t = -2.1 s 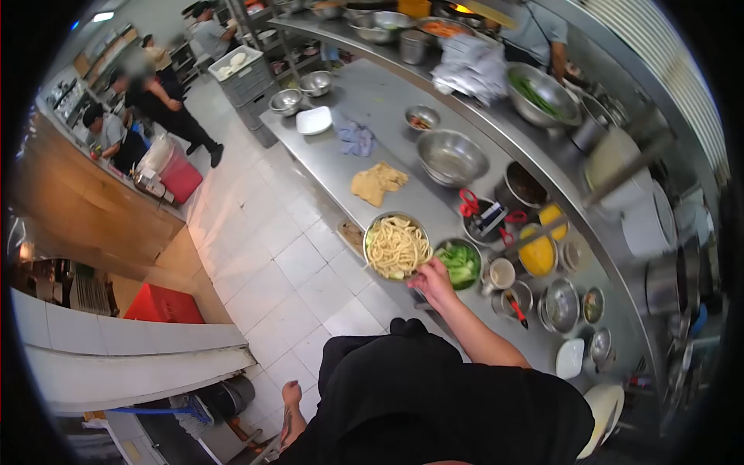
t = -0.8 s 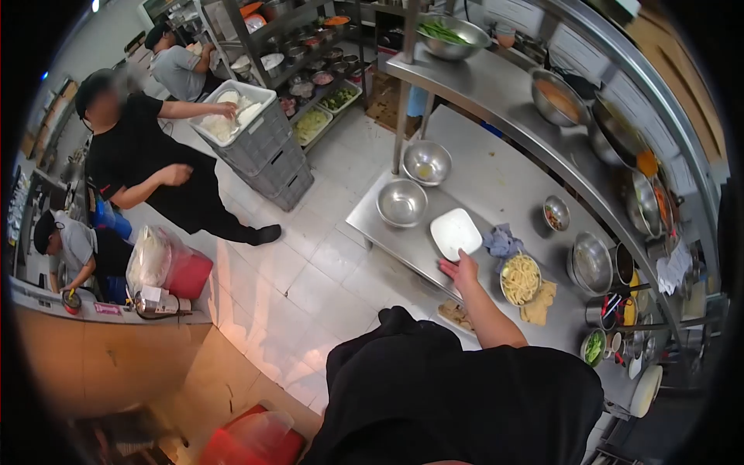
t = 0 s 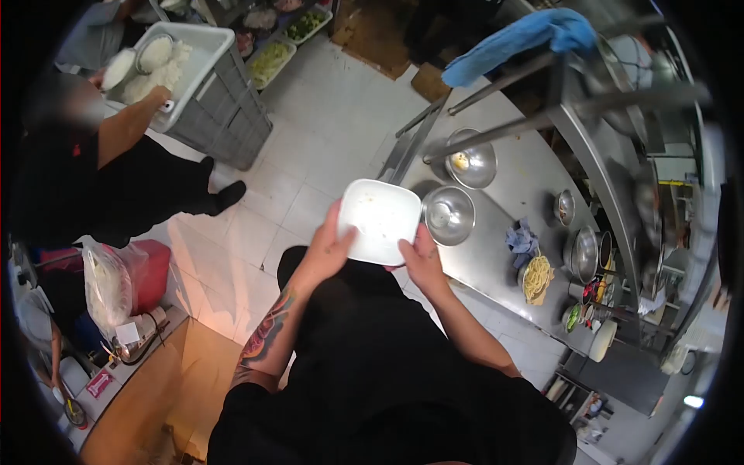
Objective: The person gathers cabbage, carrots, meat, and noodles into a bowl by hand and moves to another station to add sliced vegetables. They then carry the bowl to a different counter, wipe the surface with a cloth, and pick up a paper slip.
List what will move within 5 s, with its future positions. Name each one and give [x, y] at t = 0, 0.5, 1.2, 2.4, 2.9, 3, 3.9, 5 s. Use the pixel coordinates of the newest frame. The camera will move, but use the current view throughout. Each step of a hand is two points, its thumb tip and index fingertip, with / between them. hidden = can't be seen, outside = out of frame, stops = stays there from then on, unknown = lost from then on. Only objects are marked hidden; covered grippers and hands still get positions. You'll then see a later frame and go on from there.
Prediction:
white square dish: [379, 222] [384, 130] [422, 142] hidden hidden hidden hidden hidden
left hand: [353, 225]/[345, 193] [373, 145]/[376, 129] [414, 156]/[413, 145] [167, 284]/[169, 280] [182, 297]/[184, 289] [190, 324]/[192, 318] [198, 336]/[201, 329] [108, 246]/[112, 241]
right hand: [401, 237]/[402, 222] [380, 207]/[375, 210] [375, 222]/[374, 222] [325, 328]/[328, 328] [330, 368]/[331, 371] [333, 364]/[328, 368] [330, 362]/[331, 363] [173, 221]/[177, 225]

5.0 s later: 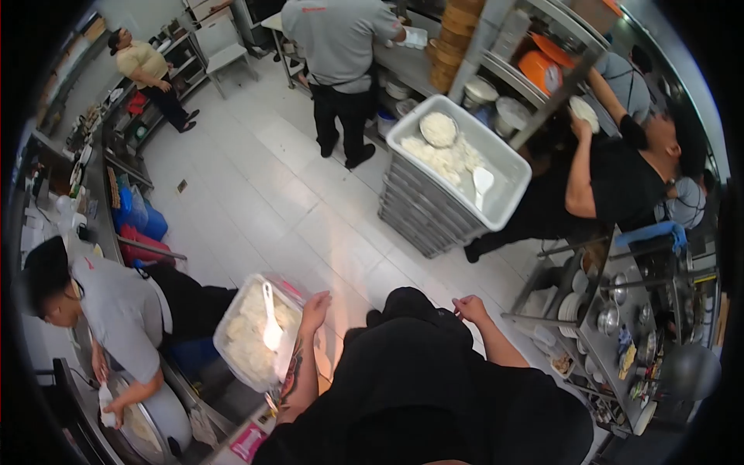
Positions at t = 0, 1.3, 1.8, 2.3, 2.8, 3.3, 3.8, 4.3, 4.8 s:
white round plate: hidden [353, 66] [353, 66] [376, 76] [376, 75] [314, 73] [278, 101] [267, 108] [252, 98]
white round bowl: hidden hidden hidden [378, 60] [378, 60] [378, 60] [378, 60] [385, 52] [334, 48]
left hand: [327, 296]/[328, 292] [218, 113]/[220, 113] [261, 103]/[264, 104] [266, 114]/[269, 117] [286, 89]/[289, 88] [307, 69]/[310, 73] [273, 102]/[273, 107] [262, 107]/[261, 112] [247, 97]/[247, 102]
right hand: [455, 302]/[456, 306] [310, 84]/[316, 80] [324, 69]/[326, 73] [375, 82]/[377, 84] [379, 77]/[381, 81] [324, 77]/[327, 77] [399, 65]/[407, 64] [397, 60]/[402, 59] [355, 63]/[357, 64]

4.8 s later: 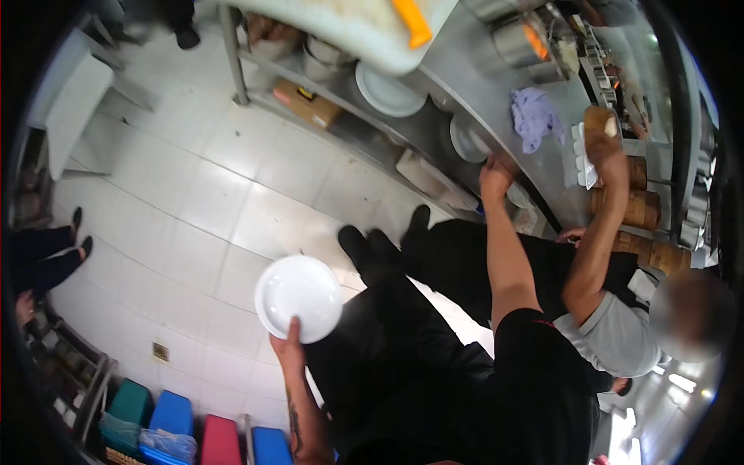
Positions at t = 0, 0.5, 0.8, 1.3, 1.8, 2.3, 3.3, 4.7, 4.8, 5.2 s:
white round plate: [299, 299] [266, 188] outside outside outside outside outside outside outside outside
white round bowl: [488, 139] [409, 212] [517, 70] [521, 50] hidden hidden hidden [494, 49] [464, 14] outside
left hand: [295, 315]/[282, 305] [212, 222]/[211, 198] outside outside unknown
right hand: [492, 155]/[493, 157] [433, 262]/[428, 260] [519, 155]/[520, 143] [495, 88]/[494, 80] unknown

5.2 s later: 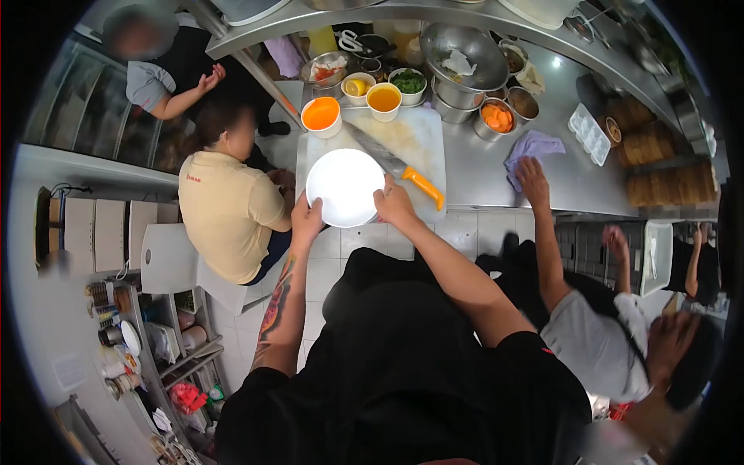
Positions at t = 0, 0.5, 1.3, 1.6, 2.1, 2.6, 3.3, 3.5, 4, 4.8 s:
white round plate: [343, 195] hidden hidden hidden hidden hidden [692, 254] [691, 245] [690, 237] [690, 237]
white round bowl: [345, 186] [352, 196] [542, 367] [600, 374] [640, 360] [678, 321] [696, 254] [695, 244] [694, 234] [694, 234]
left hand: [317, 199]/[317, 187] [322, 201]/[322, 185] [525, 348]/[533, 336] [597, 353]/[605, 344] [638, 344]/[640, 341] [674, 309]/[674, 309] [696, 264]/[695, 256] [693, 272]/[691, 265] [693, 269]/[691, 263] [690, 273]/[689, 269]
right hand: [378, 189]/[379, 184] [381, 203]/[389, 194] [543, 378]/[548, 365] [587, 386]/[591, 380] [630, 370]/[630, 366] [673, 331]/[670, 326] [693, 260]/[693, 258] [692, 252]/[692, 249] [694, 244]/[690, 242] [695, 261]/[694, 262]

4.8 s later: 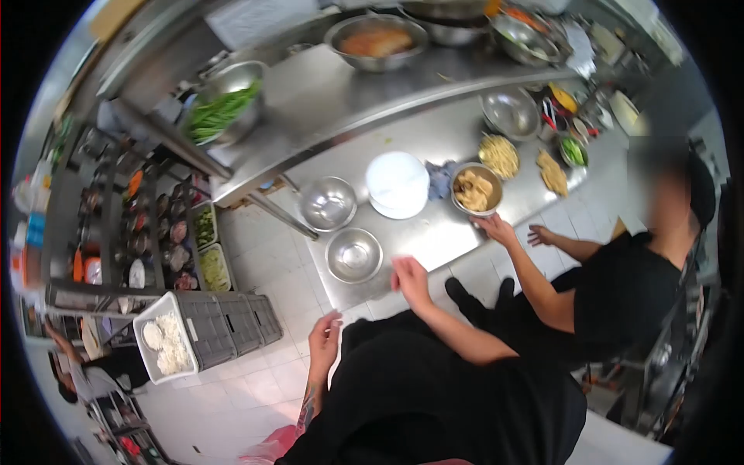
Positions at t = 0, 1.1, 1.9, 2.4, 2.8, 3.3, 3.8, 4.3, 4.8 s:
empty steel mixing bowl: [353, 256] [353, 256] [348, 252] [349, 256] [350, 292] [367, 271] [324, 267] [327, 276] [332, 275]
left hand: [337, 320]/[335, 308] [412, 87]/[406, 51] [327, 247]/[323, 241] [328, 259]/[319, 263] [300, 312]/[296, 306] [248, 290]/[248, 284] [197, 252]/[198, 248] [207, 257]/[208, 253] [217, 257]/[220, 253]
right hand: [396, 258]/[394, 264] [413, 293]/[412, 277] [401, 274]/[401, 272] [400, 303]/[402, 298] [370, 292]/[369, 282] [381, 277]/[381, 267] [336, 283]/[336, 279] [342, 293]/[350, 285] [358, 294]/[366, 291]

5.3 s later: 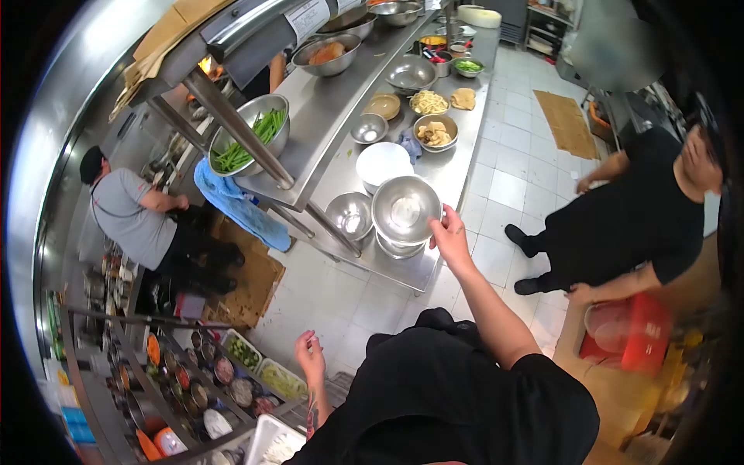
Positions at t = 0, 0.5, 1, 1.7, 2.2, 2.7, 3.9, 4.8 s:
empty steel mixing bowl: [406, 210] [422, 201] [415, 206] [412, 210] [405, 225] stops
left hand: [314, 336]/[312, 331] [379, 343]/[377, 338] [363, 349]/[362, 344] [371, 349]/[370, 345] [372, 348]/[371, 345] [373, 349]/[371, 345] [371, 344]/[365, 338] [450, 348]/[444, 351]
right hand: [432, 215]/[435, 202] [455, 196]/[452, 187] [448, 200]/[445, 191] [447, 199]/[443, 190] [449, 195]/[439, 189] [449, 195]/[440, 188] [446, 242]/[443, 220] [463, 199]/[459, 188]

